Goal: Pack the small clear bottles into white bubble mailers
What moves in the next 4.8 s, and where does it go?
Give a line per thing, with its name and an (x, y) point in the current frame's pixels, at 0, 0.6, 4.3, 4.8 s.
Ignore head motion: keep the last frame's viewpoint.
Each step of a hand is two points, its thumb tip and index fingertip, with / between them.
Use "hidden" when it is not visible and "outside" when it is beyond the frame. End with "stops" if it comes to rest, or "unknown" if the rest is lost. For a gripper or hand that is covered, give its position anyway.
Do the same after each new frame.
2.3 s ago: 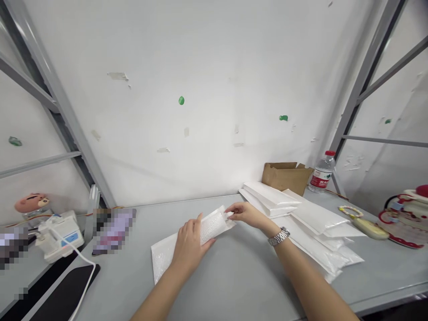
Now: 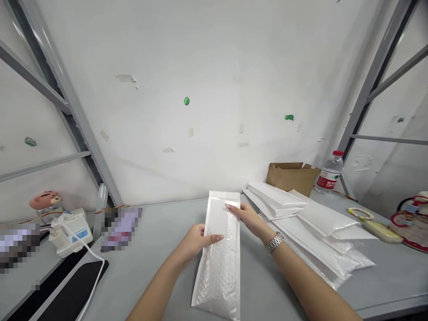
white bubble mailer: (220, 252) (211, 253) (210, 233) (210, 232)
right hand: (228, 205)/(223, 209) (234, 205)/(223, 207) (229, 217)/(236, 208) (232, 211)/(237, 209)

